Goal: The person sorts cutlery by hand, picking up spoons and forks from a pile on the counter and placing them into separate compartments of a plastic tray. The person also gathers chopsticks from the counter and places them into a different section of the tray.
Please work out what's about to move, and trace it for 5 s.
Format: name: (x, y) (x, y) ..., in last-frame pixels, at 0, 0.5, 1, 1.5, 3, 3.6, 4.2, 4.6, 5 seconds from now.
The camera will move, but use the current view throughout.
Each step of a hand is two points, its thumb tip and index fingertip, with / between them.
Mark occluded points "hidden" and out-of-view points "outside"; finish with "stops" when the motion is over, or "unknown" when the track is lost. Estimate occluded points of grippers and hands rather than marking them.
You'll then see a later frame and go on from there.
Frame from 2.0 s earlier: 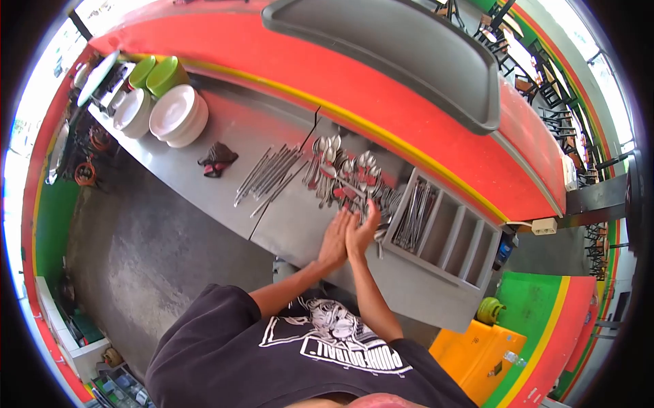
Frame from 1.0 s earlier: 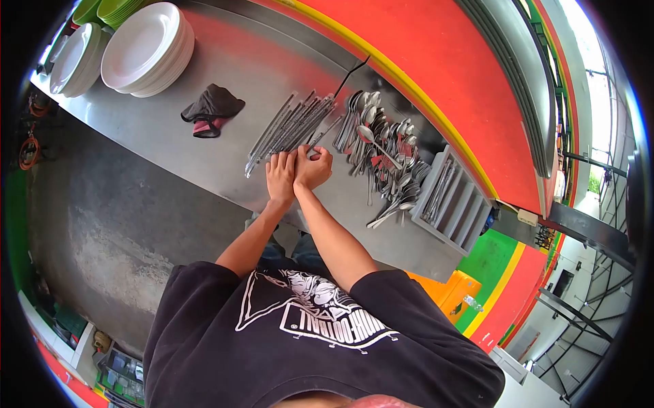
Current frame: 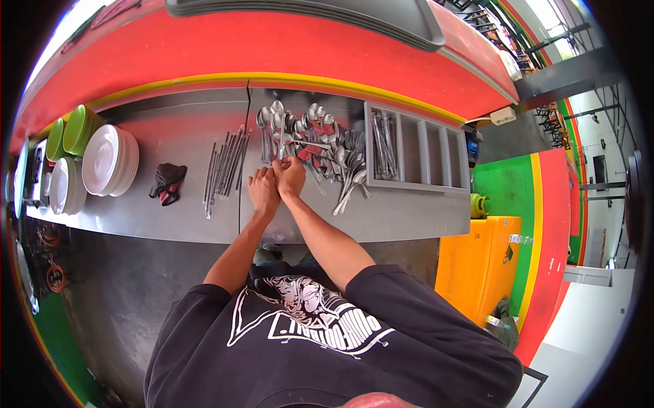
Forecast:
small bunch of wrapped chopsticks: (282, 149) (414, 127) (409, 134) (405, 132) hidden hidden hidden hidden hidden
small bunch of wrapped chopsticks: hidden hidden hidden hidden hidden (237, 162) (222, 153) (225, 147) (224, 142)
left hand: (276, 179)/(273, 176) (388, 157)/(387, 154) (394, 159)/(394, 147) (395, 152)/(389, 136) (395, 154)/(396, 139) (320, 163)/(312, 151) (229, 181)/(217, 171) stops
right hand: (278, 160)/(284, 162) (399, 141)/(402, 142) (398, 147)/(400, 147) (402, 144)/(400, 144) (401, 153)/(408, 147) (323, 154)/(332, 145) (227, 163)/(241, 157) (234, 155)/(241, 159) (225, 151)/(230, 152)

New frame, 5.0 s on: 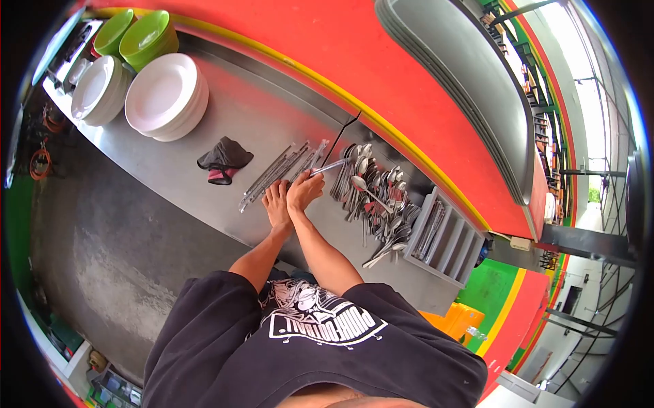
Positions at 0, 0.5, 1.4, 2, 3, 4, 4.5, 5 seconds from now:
small bunch of wrapped chopsticks: (321, 169) (343, 170) (467, 241) (463, 231) hidden hidden hidden hidden
small bunch of wrapped chopsticks: hidden hidden hidden hidden (334, 204) (306, 189) (344, 216) (423, 240)
left hand: (293, 195)/(286, 180) (320, 206)/(311, 187) (426, 252)/(438, 235) (426, 251)/(435, 231) (386, 243)/(390, 231) (298, 198)/(293, 196) (330, 227)/(326, 225) (393, 249)/(396, 242)
right hand: (307, 170)/(311, 172) (322, 180)/(318, 175) (447, 238)/(445, 239) (440, 232)/(448, 225) (414, 236)/(418, 232) (307, 230)/(305, 225) (334, 221)/(323, 219) (403, 243)/(393, 239)

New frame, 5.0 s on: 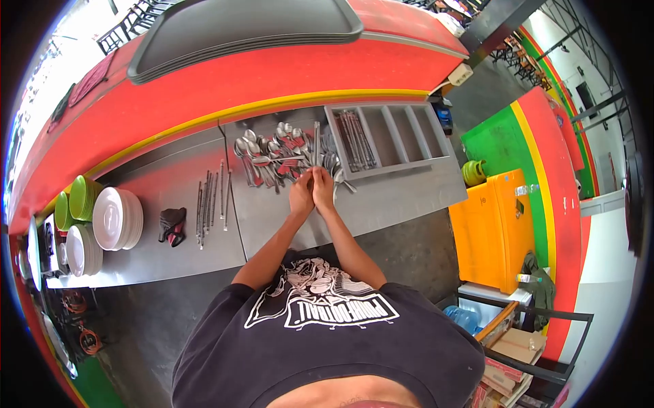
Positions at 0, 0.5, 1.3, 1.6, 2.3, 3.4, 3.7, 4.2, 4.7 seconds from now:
small bunch of wrapped chopsticks: (317, 151) (372, 126) (371, 126) hidden hidden hidden hidden hidden hidden
small bunch of wrapped chopsticks: hidden hidden hidden (248, 179) (219, 189) (232, 177) (268, 158) (349, 134) (364, 128)
left hand: (314, 181)/(313, 174) (361, 154)/(361, 147) (364, 154)/(361, 145) (360, 160)/(356, 148) (232, 201)/(224, 195) (239, 200)/(239, 201) (275, 181)/(273, 181) (349, 157)/(345, 158) (356, 144)/(351, 147)
right hand: (317, 169)/(308, 173) (365, 145)/(365, 146) (364, 147)/(368, 143) (366, 146)/(370, 141) (240, 192)/(243, 185) (242, 193)/(241, 196) (277, 173)/(273, 178) (353, 153)/(348, 155) (359, 159)/(358, 153)

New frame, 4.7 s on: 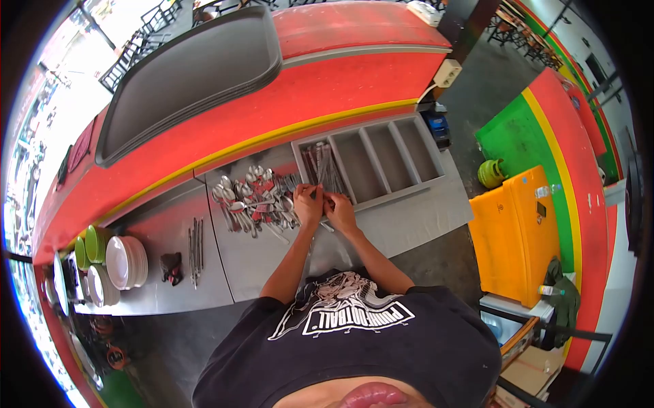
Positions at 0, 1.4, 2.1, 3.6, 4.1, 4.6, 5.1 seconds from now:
small bunch of wrapped chopsticks: (198, 248) (179, 258) (183, 259) (320, 178) (319, 184) hidden hidden
left hand: (320, 186)/(316, 188) (201, 263)/(196, 263) (199, 265)/(198, 266) (324, 193)/(322, 201) (322, 192)/(318, 190) (218, 245)/(211, 243) (208, 263)/(188, 257)
right hand: (326, 201)/(325, 193) (209, 264)/(210, 261) (218, 277)/(218, 275) (328, 202)/(324, 207) (333, 199)/(344, 191) (276, 225)/(278, 221) (221, 261)/(223, 258)

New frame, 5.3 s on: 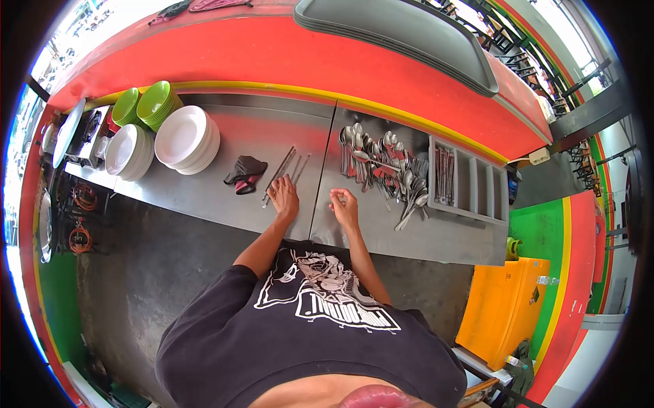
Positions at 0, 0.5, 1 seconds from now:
small bunch of wrapped chopsticks: (298, 172) (320, 173) (389, 188)
left hand: (296, 187)/(288, 177) (318, 186)/(315, 184) (394, 193)/(390, 195)
right hand: (331, 192)/(332, 191) (331, 203)/(337, 196) (390, 201)/(384, 203)

